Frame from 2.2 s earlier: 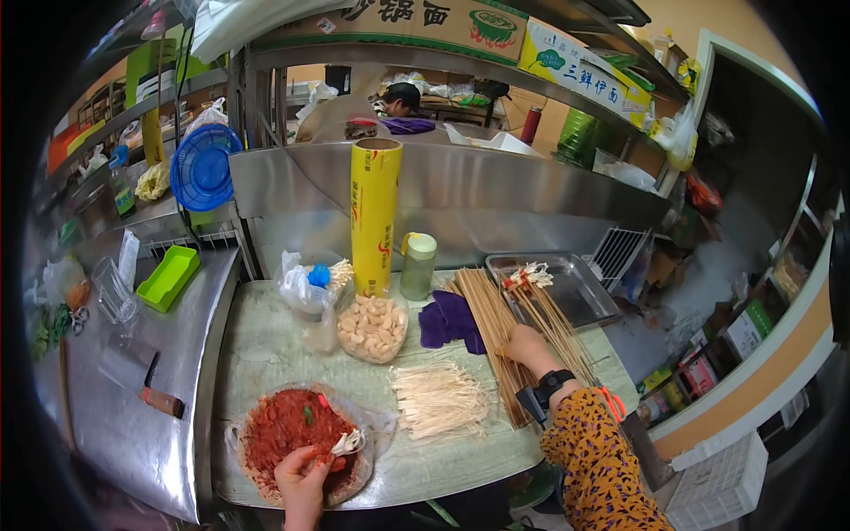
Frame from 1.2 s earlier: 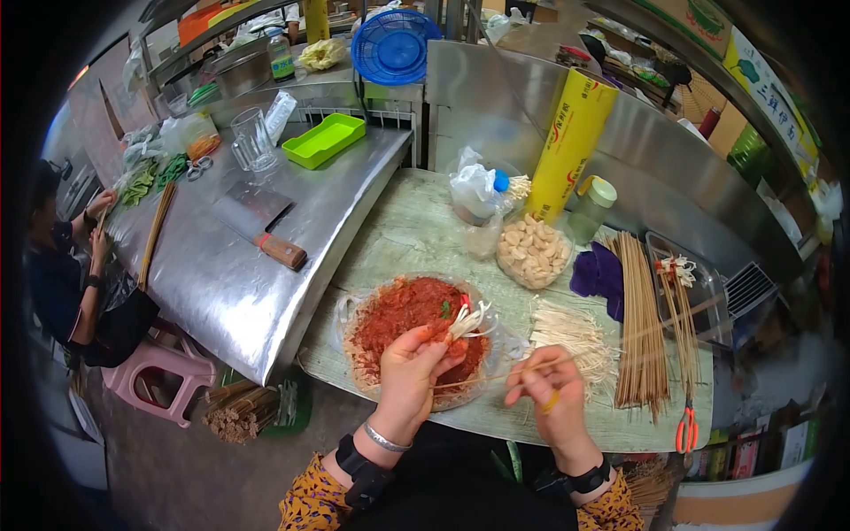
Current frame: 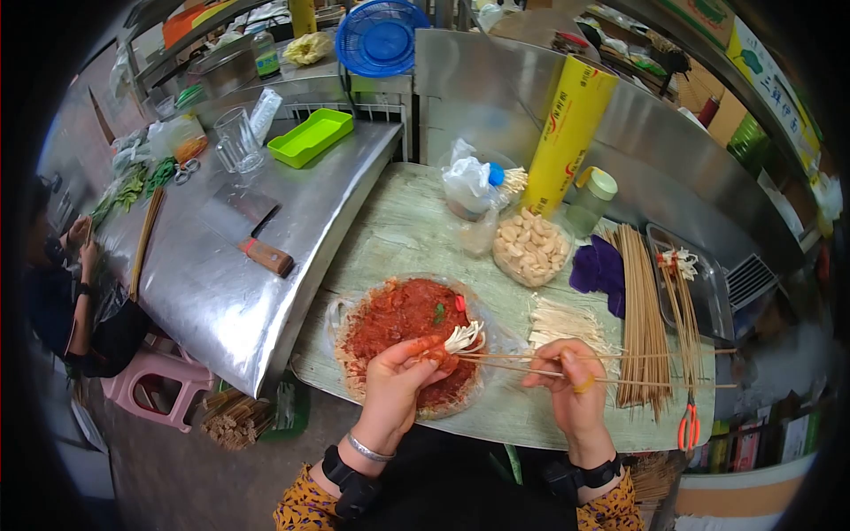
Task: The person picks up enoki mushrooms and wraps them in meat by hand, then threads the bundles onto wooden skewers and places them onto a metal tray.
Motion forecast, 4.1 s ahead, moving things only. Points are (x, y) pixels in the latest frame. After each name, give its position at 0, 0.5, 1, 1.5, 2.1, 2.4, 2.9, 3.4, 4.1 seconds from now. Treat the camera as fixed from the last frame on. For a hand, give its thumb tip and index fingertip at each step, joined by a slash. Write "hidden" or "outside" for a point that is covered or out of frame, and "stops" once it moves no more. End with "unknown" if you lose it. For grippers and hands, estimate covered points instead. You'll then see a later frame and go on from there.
meat-wrapped enoki bundle: (454, 344) (446, 337) (443, 334) (440, 327) (438, 324) (445, 331) (558, 263) (685, 259) hidden
pair of wooden skewers: (598, 368) (578, 375) (571, 373) (544, 443) (512, 441) (507, 442) (642, 361) (689, 333) hidden
left hand: (434, 359)/(436, 339) (424, 356)/(432, 338) (424, 357)/(431, 339) (428, 359)/(425, 334) (423, 351)/(422, 330) (430, 362)/(426, 339) (397, 344)/(388, 313) (412, 351)/(399, 317) (407, 352)/(404, 329)
right hand: (569, 351)/(545, 355) (548, 357)/(531, 358) (537, 357)/(520, 358) (502, 401)/(495, 392) (468, 400)/(464, 388) (451, 381)/(447, 369) (653, 370)/(641, 352) (696, 304)/(688, 298) (558, 303)/(556, 290)

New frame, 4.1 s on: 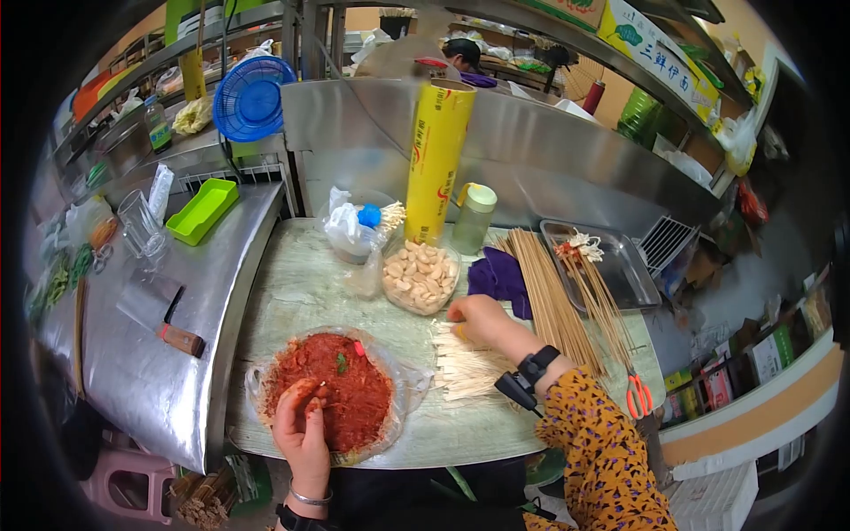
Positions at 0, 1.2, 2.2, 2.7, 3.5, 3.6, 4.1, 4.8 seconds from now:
small bunch of enoki mushrooms: (458, 328) (523, 314) (406, 402) (422, 423) (443, 430) stops
left hand: (316, 406)/(307, 385) (336, 407)/(336, 392) (382, 415)/(378, 397) (354, 436)/(352, 413) (289, 363)/(287, 355) (285, 366)/(285, 361) (295, 363)/(292, 358) (278, 375)/(279, 371)
right hand: (456, 324)/(452, 312) (525, 309)/(524, 306) (396, 429)/(387, 384) (428, 427)/(430, 420) (443, 435)/(448, 429) stops

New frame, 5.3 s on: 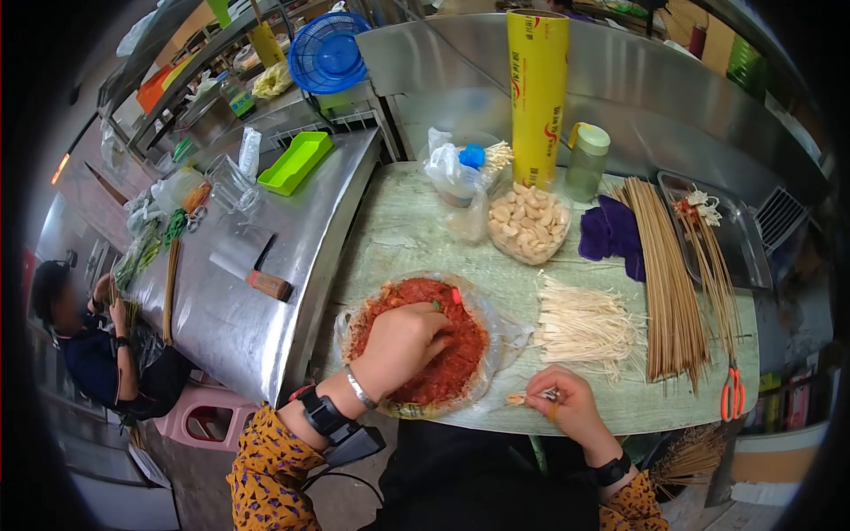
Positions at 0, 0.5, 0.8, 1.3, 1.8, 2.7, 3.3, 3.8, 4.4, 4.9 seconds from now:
small bunch of enoki mushrooms: (531, 397) (534, 398) (533, 398) (533, 398) (529, 400) (523, 405) (453, 379) (464, 355) (461, 348) (461, 348)
red marinated meat slice: hidden hidden hidden hidden (431, 318) (398, 342) (440, 377) (441, 367) stops
left hand: (445, 343)/(445, 331) (444, 333)/(441, 321) (433, 315)/(431, 305) (427, 310)/(429, 300) (427, 319)/(428, 316) (403, 345)/(407, 336) (437, 377)/(449, 368) (438, 369)/(438, 350) (435, 363)/(434, 347) (434, 361)/(434, 346)

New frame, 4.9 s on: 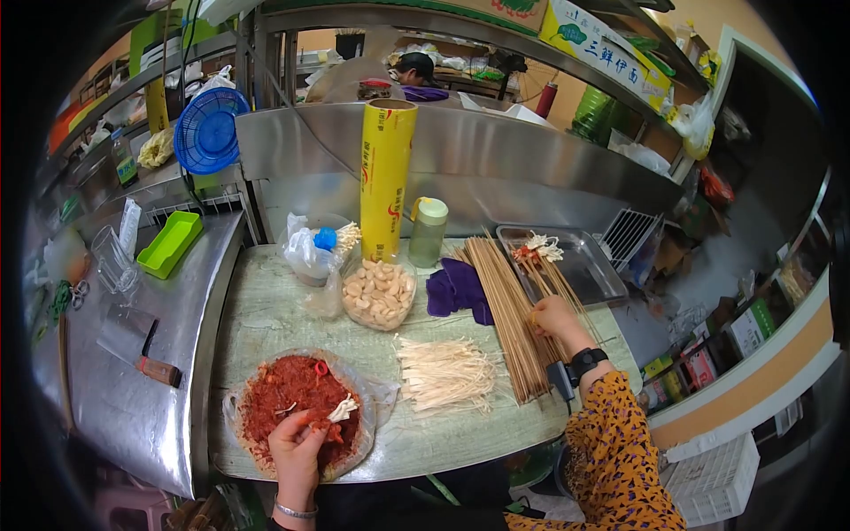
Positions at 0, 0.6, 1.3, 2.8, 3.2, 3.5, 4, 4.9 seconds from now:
small bunch of enoki mushrooms: (341, 410) (300, 376) (309, 380) (297, 384) (312, 390) (316, 392) (319, 393) (325, 397)
red marinated meat slice: (327, 429) (299, 401) (309, 407) (292, 407) (304, 413) (308, 414) stops
pair of wooden skewers: (530, 312) (441, 398) (438, 440) (513, 433) (523, 461) (505, 478) (522, 448) (491, 443)
left hand: (321, 425)/(317, 412) (288, 405)/(286, 391) (296, 407)/(293, 393) (285, 408)/(278, 394) (294, 412)/(286, 395) (298, 414)/(287, 396) (299, 413)/(289, 397) (306, 416)/(296, 400)
right hand: (535, 315)/(536, 320) (439, 400)/(422, 405) (401, 453)/(394, 465) (481, 443)/(470, 450) (505, 468)/(497, 470) (470, 493)/(464, 487) (491, 452)/(478, 461) (424, 478)/(416, 475)

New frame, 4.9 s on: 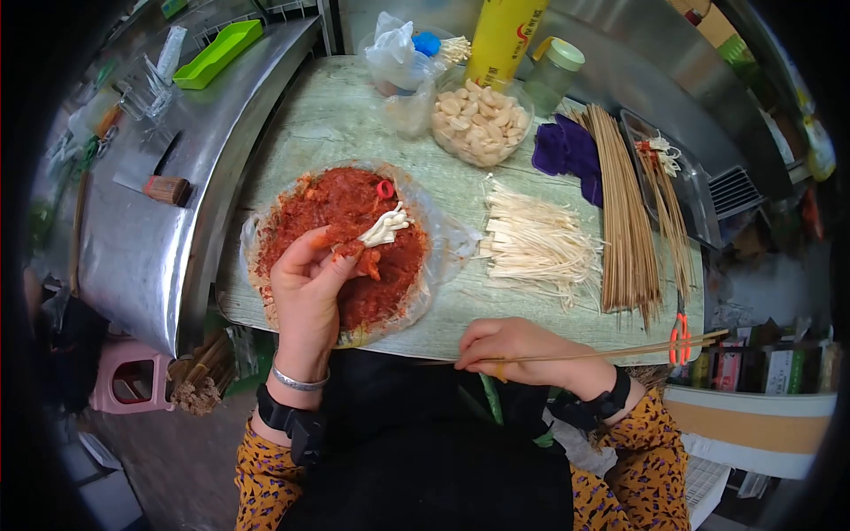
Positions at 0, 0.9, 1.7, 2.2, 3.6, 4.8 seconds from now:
pair of wooden skewers: (578, 354) (565, 334) (560, 306) (563, 317) (640, 370) (571, 415)
right hand: (479, 373)/(469, 366) (483, 363)/(475, 361) (484, 353)/(482, 349) (485, 361)/(477, 356) (658, 356)/(641, 361) (565, 405)/(557, 422)

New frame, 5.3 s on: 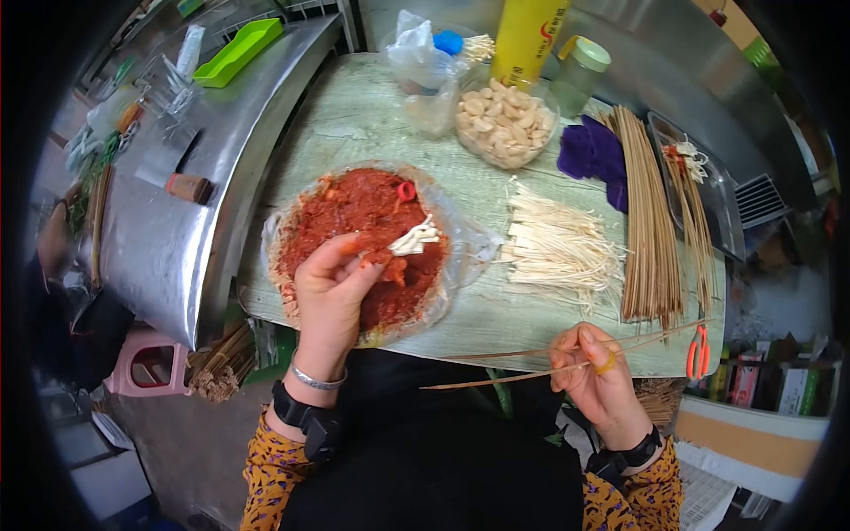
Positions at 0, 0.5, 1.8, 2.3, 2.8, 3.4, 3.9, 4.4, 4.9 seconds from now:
small bunch of enoki mushrooms: (413, 239) (415, 241) (416, 243) (415, 242) (415, 241) (416, 241) (414, 244) (425, 262) (434, 258)
red marinated meat slice: (385, 260) (384, 260) (383, 263) (385, 261) (384, 263) (385, 262) (383, 263) (397, 272) (404, 272)
pair of wooden skewers: (574, 358) (545, 358) (723, 414) (563, 366) (568, 339) (519, 380) (557, 348) (597, 269) (620, 283)
left hand: (376, 264)/(369, 238) (377, 263)/(370, 237) (382, 267)/(376, 239) (381, 265)/(374, 240) (379, 264)/(371, 241) (377, 267)/(373, 238) (378, 267)/(372, 238) (391, 277)/(393, 256) (396, 280)/(400, 249)
right hand: (592, 330)/(567, 346) (564, 328)/(538, 350) (732, 415)/(665, 488) (611, 319)/(570, 357) (588, 301)/(540, 331) (545, 364)/(501, 371) (585, 327)/(536, 327) (595, 238)/(553, 254) (591, 254)/(555, 273)

